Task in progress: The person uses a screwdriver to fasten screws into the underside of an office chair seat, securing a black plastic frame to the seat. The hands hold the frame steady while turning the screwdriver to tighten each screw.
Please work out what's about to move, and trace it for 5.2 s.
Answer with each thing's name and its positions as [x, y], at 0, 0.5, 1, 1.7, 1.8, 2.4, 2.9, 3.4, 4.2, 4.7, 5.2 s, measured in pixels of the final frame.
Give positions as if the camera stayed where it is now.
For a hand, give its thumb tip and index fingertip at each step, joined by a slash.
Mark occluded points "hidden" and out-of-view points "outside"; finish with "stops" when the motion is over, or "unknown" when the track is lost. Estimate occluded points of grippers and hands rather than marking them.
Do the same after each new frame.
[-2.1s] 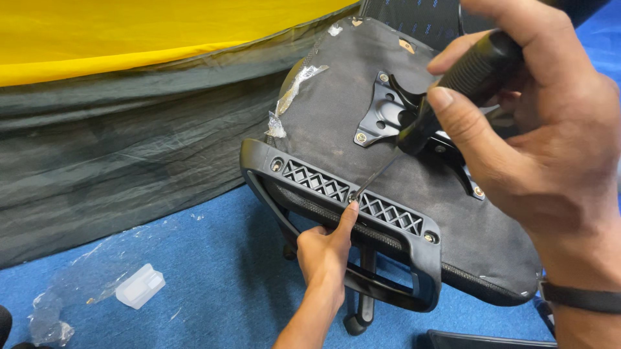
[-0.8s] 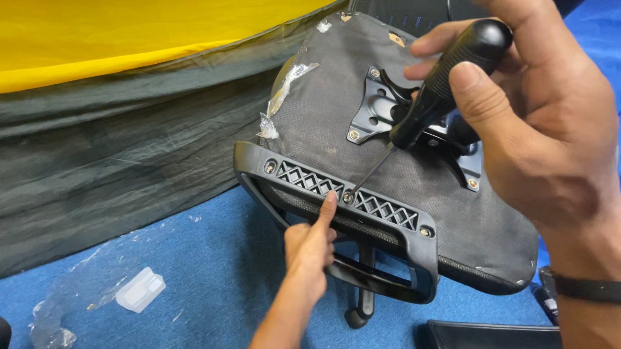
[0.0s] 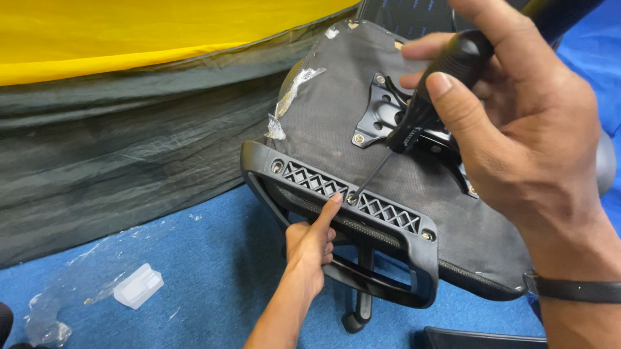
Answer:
black-handled screwdriver: [425, 107] [427, 103] [429, 102] [402, 74] [405, 76] [423, 88] [451, 112] [437, 115] [424, 118] [424, 118] [431, 115]
black office chair seat: [404, 160] [404, 160] [395, 155] [353, 118] [351, 119] [351, 117] [383, 143] [398, 160] stops
left hand: [338, 199]/[328, 227] [339, 197]/[329, 228] [344, 198]/[335, 232] [353, 206]/[346, 237] [352, 205]/[346, 236] [346, 204]/[339, 240] [341, 202]/[334, 232] [346, 198]/[339, 232] stops
right hand: [434, 86]/outside [437, 94]/[459, 12] [432, 88]/[479, 21] [417, 36]/[432, 8] [413, 36]/[425, 24] [437, 66]/[459, 23] [467, 100]/[527, 37] [447, 103]/[497, 41] [421, 107]/[467, 41] [429, 106]/[468, 47] [441, 105]/[482, 44]

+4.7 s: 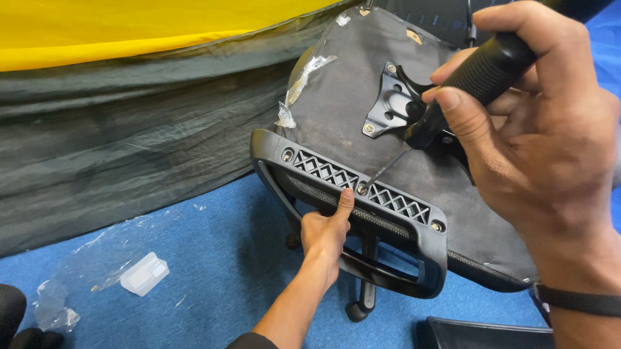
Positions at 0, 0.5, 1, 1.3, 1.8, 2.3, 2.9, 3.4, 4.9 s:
black-handled screwdriver: [444, 109] [451, 106] [447, 107] [446, 99] [445, 100] [447, 101] [442, 100] [451, 98] [459, 102]
right hand: [449, 96]/[494, 34] [461, 96]/[508, 32] [452, 91]/[503, 30] [450, 87]/[507, 21] [454, 90]/[506, 7] [453, 93]/[503, 11] [443, 102]/[492, 10] [453, 85]/[515, 15] [475, 81]/[522, 18]

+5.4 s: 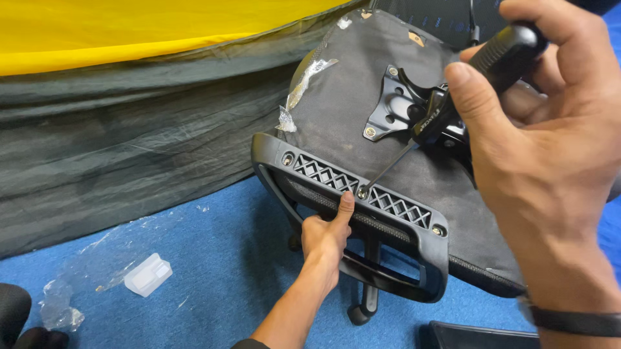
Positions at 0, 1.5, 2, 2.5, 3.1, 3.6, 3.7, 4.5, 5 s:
black-handled screwdriver: [451, 105] [441, 101] [432, 101] [427, 103] [468, 107] [448, 190] [403, 158] [363, 179] [384, 184]
black plastic armrest frame: [352, 210] [349, 210] [349, 212] [352, 212] [354, 212] [360, 210] [359, 211] [352, 197] [358, 193]
black office chair seat: [410, 153] [410, 153] [410, 153] [410, 153] [410, 153] [408, 128] [408, 128] [420, 114] [416, 108]
left hand: [353, 193]/[346, 229] [351, 193]/[344, 227] [351, 195]/[346, 227] [355, 197]/[347, 230] [358, 196]/[348, 232] [362, 199]/[353, 237] [360, 200]/[354, 233] [308, 188]/[329, 219] [339, 176]/[328, 210]
right hand: [459, 90]/[512, 32] [447, 93]/[512, 13] [429, 98]/[479, 23] [429, 92]/[469, 10] [491, 87]/[534, 45] [416, 131]/[414, 116] [378, 161]/[382, 141] [349, 195]/[351, 161] [368, 187]/[378, 163]

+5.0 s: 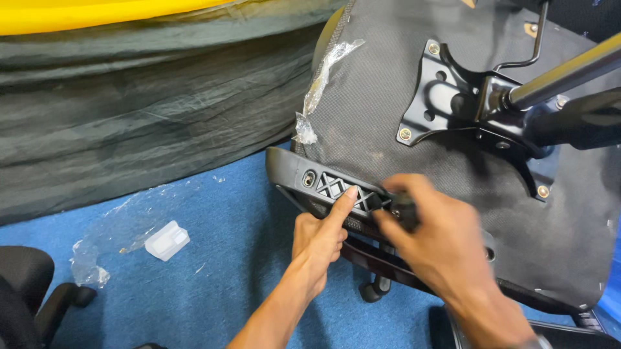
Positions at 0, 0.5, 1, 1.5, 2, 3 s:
black-handled screwdriver: [406, 213] [522, 348] outside outside [405, 327] [391, 294]
black plastic armrest frame: [374, 215] [376, 234] [381, 237] [393, 246] [392, 266] [392, 260]
black office chair seat: [462, 143] [439, 175] [434, 229] [429, 223] [441, 250] [443, 226]
left hand: [353, 193]/[337, 230] [345, 198]/[336, 240] [337, 197]/[327, 238] [356, 216]/[346, 257] [358, 213]/[338, 254] [311, 204]/[364, 215]
right hand: [385, 215]/[400, 187] [493, 306]/[479, 328] [483, 333]/[448, 335] [471, 303]/[454, 303] [407, 262]/[401, 248] [355, 268]/[358, 257]

